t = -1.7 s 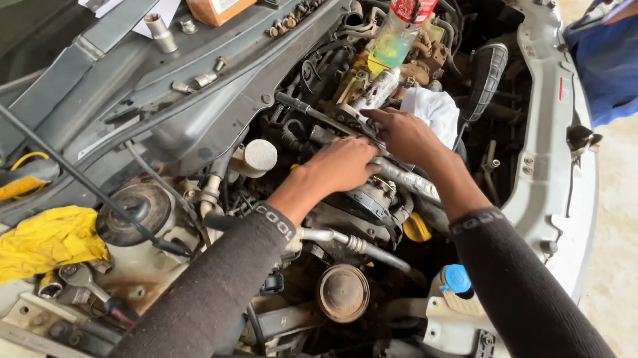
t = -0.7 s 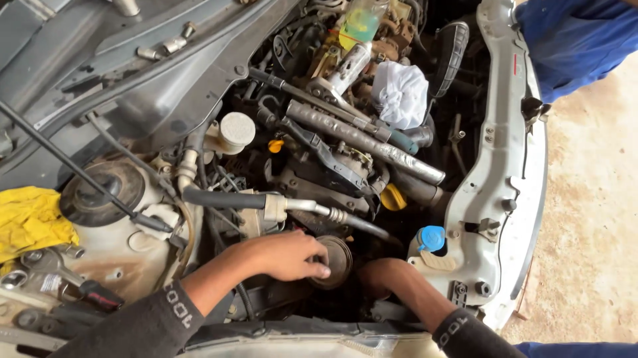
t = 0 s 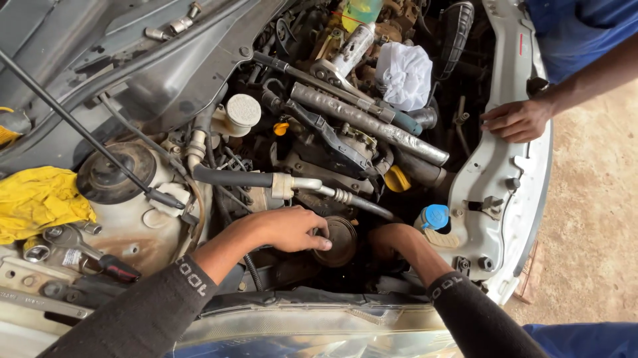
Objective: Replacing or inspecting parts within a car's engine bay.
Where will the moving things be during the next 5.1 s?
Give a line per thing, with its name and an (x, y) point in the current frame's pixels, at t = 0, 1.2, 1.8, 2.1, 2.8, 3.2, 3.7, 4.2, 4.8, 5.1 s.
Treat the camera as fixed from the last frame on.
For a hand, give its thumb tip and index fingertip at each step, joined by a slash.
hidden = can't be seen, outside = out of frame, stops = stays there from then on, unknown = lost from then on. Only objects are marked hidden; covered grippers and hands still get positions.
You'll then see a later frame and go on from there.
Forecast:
left hand: (328, 248)/(322, 238) (349, 296)/(352, 271) (349, 292)/(342, 294) (342, 306)/(335, 306) (343, 292)/(336, 294) (341, 298)/(336, 296) (352, 293)/(341, 297) (358, 298)/(352, 302) (358, 291)/(359, 291) (358, 295)/(353, 297)
right hand: (374, 279)/(366, 275) (390, 312)/(386, 308) (374, 266)/(374, 265) (373, 267)/(374, 267) (377, 263)/(376, 262) (382, 261)/(382, 262) (377, 265)/(379, 263) (384, 270)/(381, 266) (385, 266)/(383, 261) (383, 269)/(383, 261)

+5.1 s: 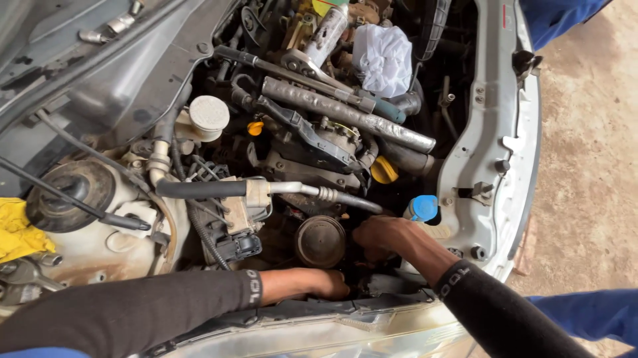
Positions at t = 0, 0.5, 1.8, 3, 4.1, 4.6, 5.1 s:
black drive belt: hidden hidden (346, 224) (349, 218) (353, 221) (359, 222) (360, 223)
left hand: (352, 290)/(348, 292) (345, 235)/(320, 247) (328, 212)/(326, 208) (329, 208)/(329, 208) (326, 204)/(327, 202) (341, 220)/(329, 211) (344, 222)/(335, 208)
right hand: (374, 263)/(374, 254) (362, 232)/(361, 227) (362, 240)/(362, 234) (368, 227)/(368, 225) (386, 242)/(390, 241) (390, 245)/(392, 242) (382, 251)/(391, 241)

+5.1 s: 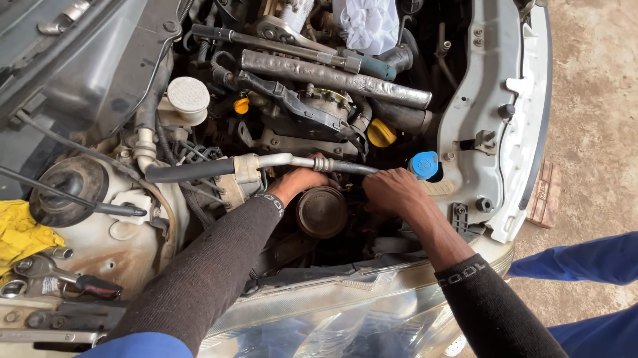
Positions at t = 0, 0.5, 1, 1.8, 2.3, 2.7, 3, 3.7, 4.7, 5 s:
left hand: (337, 187)/(328, 174) (338, 186)/(328, 172) (331, 182)/(329, 172) (334, 185)/(328, 174) (338, 183)/(329, 170) (341, 183)/(331, 172) (337, 184)/(331, 179) (338, 184)/(338, 183) (338, 178)/(337, 179) (335, 176)/(332, 181)
right hand: (372, 208)/(380, 198) (369, 210)/(379, 198) (363, 212)/(378, 198) (362, 211)/(375, 198) (370, 198)/(378, 190) (366, 184)/(370, 187) (365, 182)/(369, 188) (369, 187)/(372, 190) (368, 182)/(371, 184) (369, 187)/(371, 186)

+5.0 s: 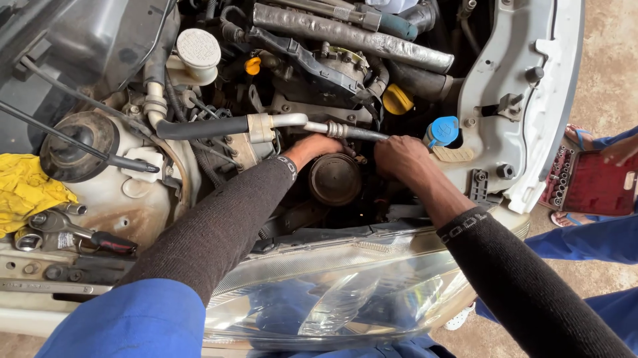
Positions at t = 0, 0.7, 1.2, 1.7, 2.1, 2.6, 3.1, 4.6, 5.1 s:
left hand: (348, 151)/(344, 156) (353, 153)/(345, 155) (358, 152)/(351, 160) (355, 152)/(351, 163) (355, 142)/(351, 157) (355, 154)/(344, 160) (357, 154)/(347, 157) (337, 142)/(355, 148) (345, 139)/(353, 149)

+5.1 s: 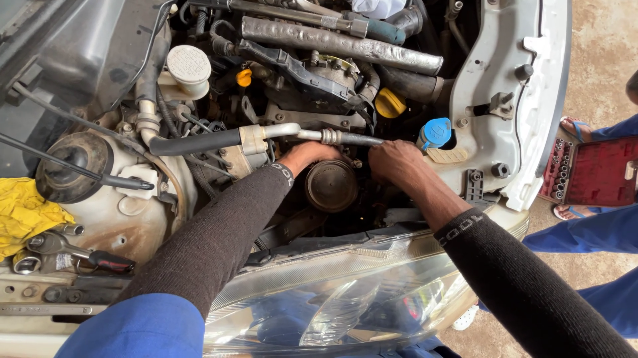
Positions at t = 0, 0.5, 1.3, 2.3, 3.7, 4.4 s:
left hand: (337, 145)/(346, 154) (322, 139)/(347, 146) (332, 146)/(348, 154) (349, 157)/(349, 168) (331, 164)/(321, 160) (336, 161)/(323, 151)

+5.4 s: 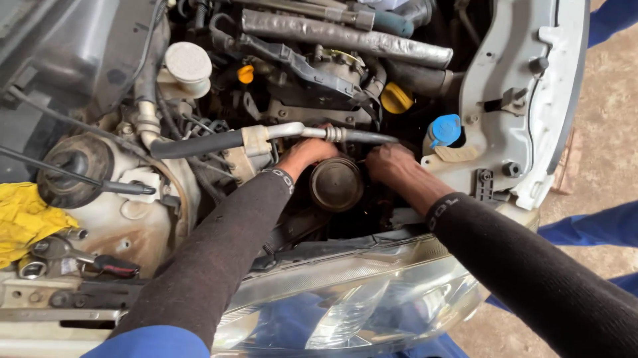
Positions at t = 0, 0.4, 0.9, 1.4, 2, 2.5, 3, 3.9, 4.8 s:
black drive belt: (358, 162) (348, 165) (347, 163) (349, 161) (350, 163) (350, 162) (352, 168) (342, 155) (344, 162)
left hand: (339, 157)/(330, 153) (344, 161)/(328, 146) (341, 152)/(333, 149) (337, 158)/(332, 155) (345, 157)/(336, 158) (336, 153)/(332, 165) (315, 144)/(319, 136) (333, 153)/(333, 148) (334, 159)/(334, 151)
right hand: (372, 173)/(373, 170) (367, 176)/(368, 173) (364, 176)/(364, 172) (366, 173)/(366, 170) (369, 175)/(369, 173) (369, 175)/(370, 172) (370, 182)/(370, 179) (356, 166)/(358, 169) (361, 173)/(365, 175)

